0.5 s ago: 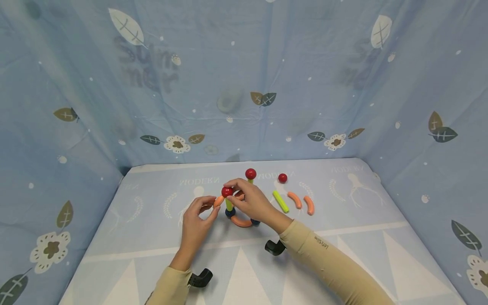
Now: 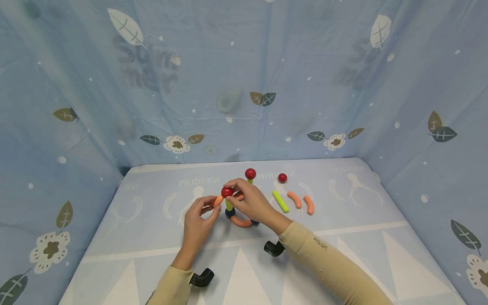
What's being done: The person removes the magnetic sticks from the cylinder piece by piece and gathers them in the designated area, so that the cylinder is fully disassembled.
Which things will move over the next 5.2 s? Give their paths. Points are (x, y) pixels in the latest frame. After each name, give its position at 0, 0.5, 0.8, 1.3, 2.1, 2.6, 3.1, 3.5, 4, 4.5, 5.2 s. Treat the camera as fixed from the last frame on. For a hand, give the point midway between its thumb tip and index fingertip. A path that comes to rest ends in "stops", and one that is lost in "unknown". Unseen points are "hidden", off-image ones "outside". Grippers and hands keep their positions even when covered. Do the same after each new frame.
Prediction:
orange curved magnetic stick: (218, 202) (213, 200) (206, 202) (200, 204) (197, 206) stops
red magnetic ball: (226, 192) (227, 193) (227, 193) (227, 194) (227, 193) (227, 193) (227, 193) (226, 193) (226, 193) (228, 193) (239, 194)
left hand: (217, 203) (212, 200) (205, 200) (197, 202) (190, 202) (189, 202) (193, 199) (211, 199) (226, 202) stops

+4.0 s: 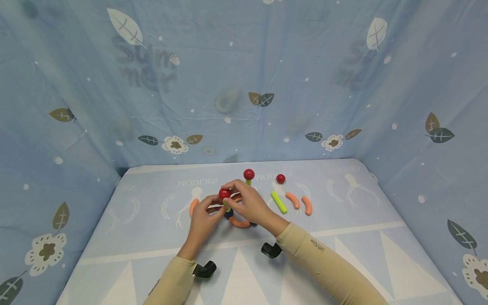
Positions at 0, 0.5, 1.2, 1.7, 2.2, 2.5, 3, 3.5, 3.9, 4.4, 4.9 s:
red magnetic ball: (225, 193) (226, 194) (237, 194) (263, 190) (265, 180) stops
right hand: (220, 195) (222, 195) (234, 196) (260, 191) (261, 181) (261, 179) (262, 180) (264, 180) (266, 183) (267, 186) (261, 196)

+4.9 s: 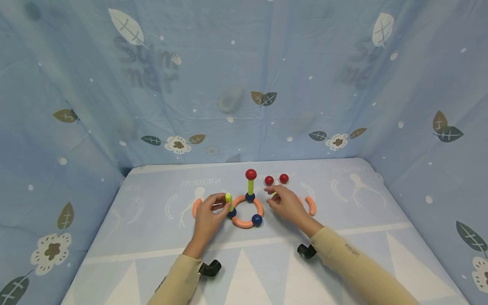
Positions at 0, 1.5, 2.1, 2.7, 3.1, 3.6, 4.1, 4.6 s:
lime green straight magnetic stick: (230, 202) (229, 201) (229, 202) (227, 200) (219, 194) (216, 197) (208, 201) (201, 200)
left hand: (227, 200) (227, 203) (227, 202) (225, 201) (217, 195) (212, 192) (204, 194) (197, 195)
right hand: (264, 197) (229, 211) stops

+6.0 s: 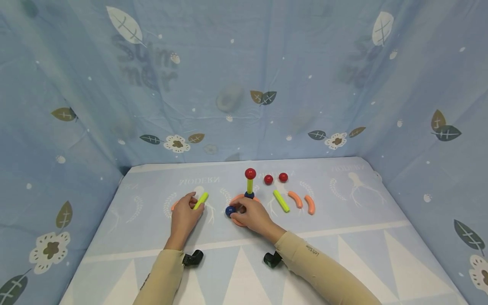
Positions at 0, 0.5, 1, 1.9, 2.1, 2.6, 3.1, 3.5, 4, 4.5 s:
red magnetic ball: (250, 174) (250, 174) (250, 174) (250, 174) (250, 174) (250, 174) (253, 173) (255, 169) (260, 171) (258, 174)
left hand: (197, 199) (199, 197) (213, 192) (246, 183) stops
right hand: (228, 211) (237, 208) (251, 201) (254, 176) (250, 173) (247, 174) (249, 174) (252, 170) (257, 171) (255, 174)

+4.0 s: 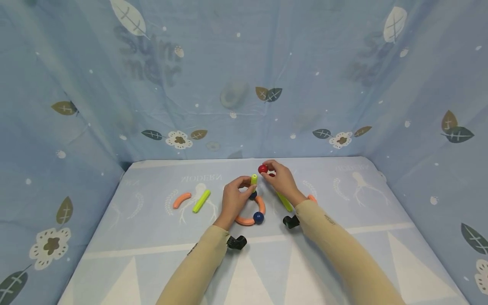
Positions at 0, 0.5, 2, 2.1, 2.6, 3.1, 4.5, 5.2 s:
lime green straight magnetic stick: (254, 182) (254, 182) (253, 183) (253, 183) (253, 183) (252, 183) (251, 183) (235, 178)
left hand: (253, 183) (253, 183) (252, 184) (252, 184) (252, 184) (251, 184) (248, 182) (231, 177)
right hand: (260, 169) (258, 172) (261, 178) (261, 180) (258, 186) (254, 192) (251, 194) (250, 194)

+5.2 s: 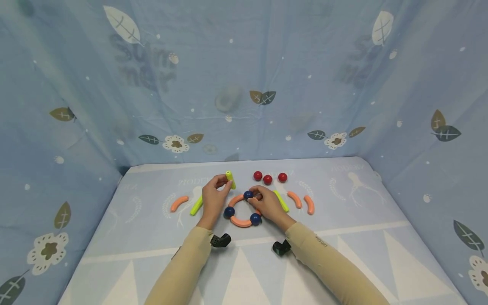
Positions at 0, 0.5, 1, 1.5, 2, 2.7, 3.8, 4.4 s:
lime green straight magnetic stick: (231, 180) (215, 179) (205, 179) (202, 186) (200, 187) stops
left hand: (228, 179) (213, 179) (203, 178) (200, 185) (198, 186) (199, 185) (228, 194) (236, 198)

